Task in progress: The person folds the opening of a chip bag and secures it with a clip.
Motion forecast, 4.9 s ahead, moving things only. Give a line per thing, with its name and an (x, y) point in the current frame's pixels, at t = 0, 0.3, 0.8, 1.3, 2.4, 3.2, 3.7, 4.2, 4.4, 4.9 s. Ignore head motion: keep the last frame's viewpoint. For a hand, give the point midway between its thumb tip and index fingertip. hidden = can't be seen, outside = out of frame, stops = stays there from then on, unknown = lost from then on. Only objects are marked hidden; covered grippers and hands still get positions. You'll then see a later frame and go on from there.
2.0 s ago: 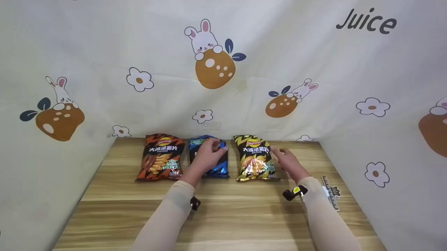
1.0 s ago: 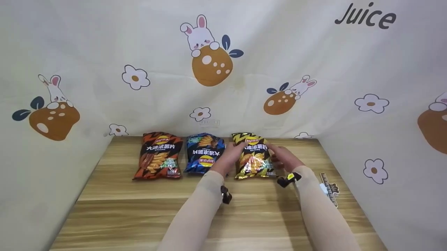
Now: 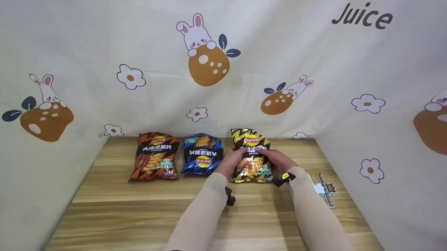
yellow and black chip bag: (251, 156) (251, 156) (250, 155) (251, 153) (238, 152) (227, 158) (226, 159) (226, 175) (225, 179) (225, 178)
left hand: (242, 152) (241, 150) (245, 148) (245, 146) (230, 143) (218, 154) (218, 155) (218, 171) stops
right hand: (252, 154) (253, 150) (253, 150) (253, 147) (243, 149) (231, 159) (231, 160) (228, 175) stops

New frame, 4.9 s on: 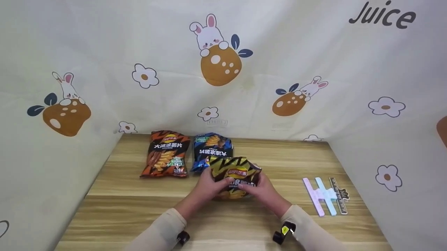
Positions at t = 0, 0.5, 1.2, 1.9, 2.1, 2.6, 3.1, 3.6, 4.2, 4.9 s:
left hand: (228, 174) (224, 164) (232, 164) (236, 168) (233, 167) (233, 166) (232, 166) (229, 165) (235, 162) (234, 161)
right hand: (237, 178) (238, 179) (237, 179) (238, 180) (240, 177) (250, 172) (253, 173) stops

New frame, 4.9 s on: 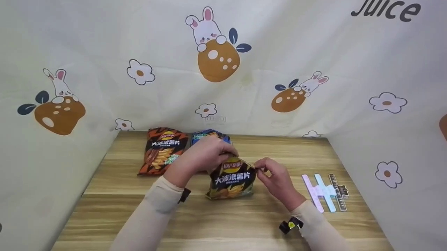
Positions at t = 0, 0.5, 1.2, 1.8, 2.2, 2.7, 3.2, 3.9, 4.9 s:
right hand: (254, 171) (252, 174) (252, 175) (248, 168) (244, 170) (244, 171) (246, 172) (249, 169) (317, 181)

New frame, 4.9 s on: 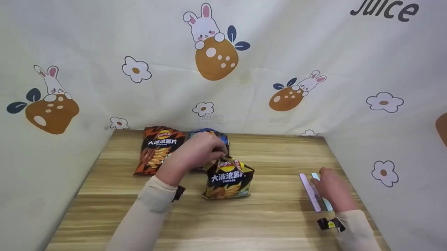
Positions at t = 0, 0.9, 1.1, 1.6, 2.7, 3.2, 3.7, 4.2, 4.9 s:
purple bag clip: (311, 192) (311, 192) (310, 191) (309, 190) (293, 172) (286, 169) (273, 165) (261, 164) (245, 164)
right hand: (314, 179) (313, 191) (312, 190) (312, 189) (293, 173) (287, 169) (274, 165) (263, 166) (247, 165)

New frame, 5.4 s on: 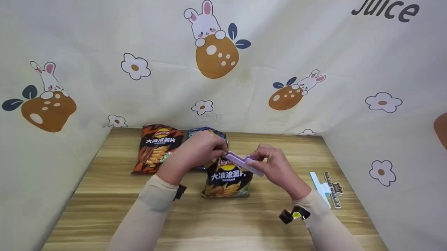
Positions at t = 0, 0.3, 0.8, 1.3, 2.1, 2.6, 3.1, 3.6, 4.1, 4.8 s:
purple bag clip: (244, 164) (244, 164) (243, 163) (244, 162) (244, 162) (240, 159) (239, 159) stops
left hand: (223, 157) (224, 156) (225, 156) (218, 152) (209, 150) (210, 151) (211, 151) (214, 158) (214, 183) (215, 187)
right hand: (244, 164) (243, 164) (243, 163) (243, 162) (243, 162) (237, 159) (237, 159) (237, 157) (237, 157) (239, 155)

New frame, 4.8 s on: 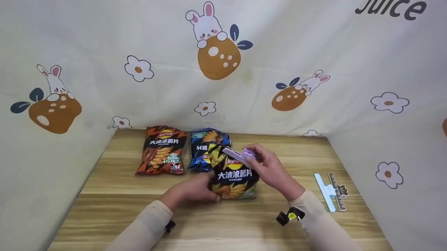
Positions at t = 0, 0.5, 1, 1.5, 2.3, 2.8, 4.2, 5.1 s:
yellow and black chip bag: (234, 174) (237, 170) (243, 165) (248, 162) (256, 159) (265, 156) (282, 146) (282, 154)
purple bag clip: (241, 157) (244, 151) (251, 145) (255, 141) (261, 139) (268, 138) (282, 129) (279, 137)
left hand: (217, 188) (223, 185) (225, 183) (232, 180) (243, 178) (255, 176) (277, 165) (275, 172)
right hand: (241, 156) (246, 150) (253, 143) (255, 139) (262, 136) (268, 135) (284, 127) (282, 134)

